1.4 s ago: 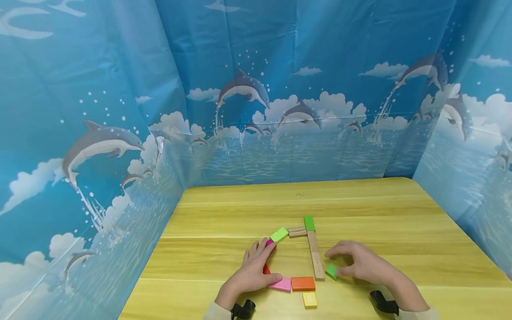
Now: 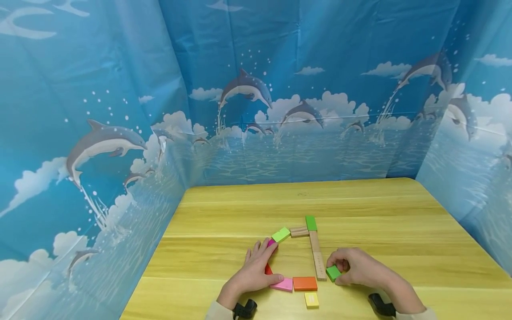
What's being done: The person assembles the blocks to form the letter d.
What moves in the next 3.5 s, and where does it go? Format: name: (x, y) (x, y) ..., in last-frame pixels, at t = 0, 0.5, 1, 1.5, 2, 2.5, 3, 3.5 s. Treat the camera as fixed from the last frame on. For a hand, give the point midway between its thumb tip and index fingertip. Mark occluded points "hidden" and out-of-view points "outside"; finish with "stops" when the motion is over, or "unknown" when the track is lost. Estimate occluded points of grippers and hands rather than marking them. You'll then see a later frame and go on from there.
orange rectangular block: (305, 284) (305, 284) (305, 284) (305, 284) (305, 284) (304, 283) (305, 285) (306, 264)

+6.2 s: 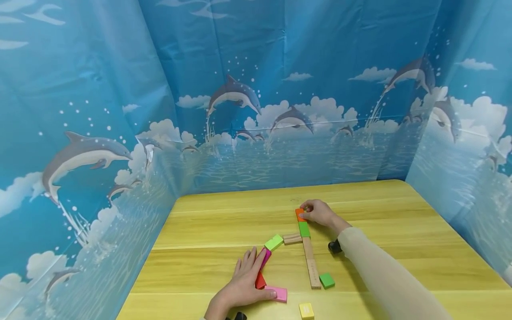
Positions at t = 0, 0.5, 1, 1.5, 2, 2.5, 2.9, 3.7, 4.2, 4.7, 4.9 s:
green square block: (327, 281) (327, 281) (327, 281) (327, 281) (327, 281) (328, 280) (326, 276) (306, 281) (298, 288) stops

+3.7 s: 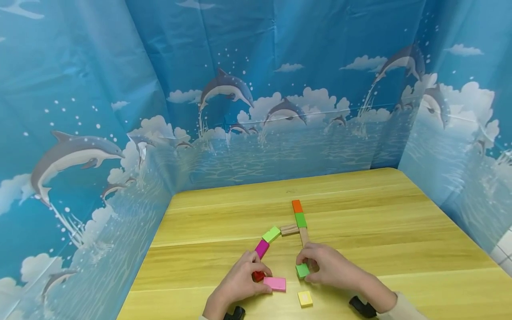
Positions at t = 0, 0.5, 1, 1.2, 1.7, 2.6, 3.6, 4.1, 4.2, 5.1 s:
green square block: (303, 270) (296, 277) stops
yellow square block: (305, 299) (305, 299) (305, 299) (305, 299) (305, 299) (305, 299) (306, 301) (305, 300) (304, 298) (306, 272)
left hand: (284, 284) (285, 285) (287, 283) (288, 283) (289, 283) (279, 259) (267, 254) stops
right hand: (313, 273) (306, 281) (305, 283) (304, 283) (304, 282) (307, 295) (314, 305) (314, 301) (313, 299) (315, 271)

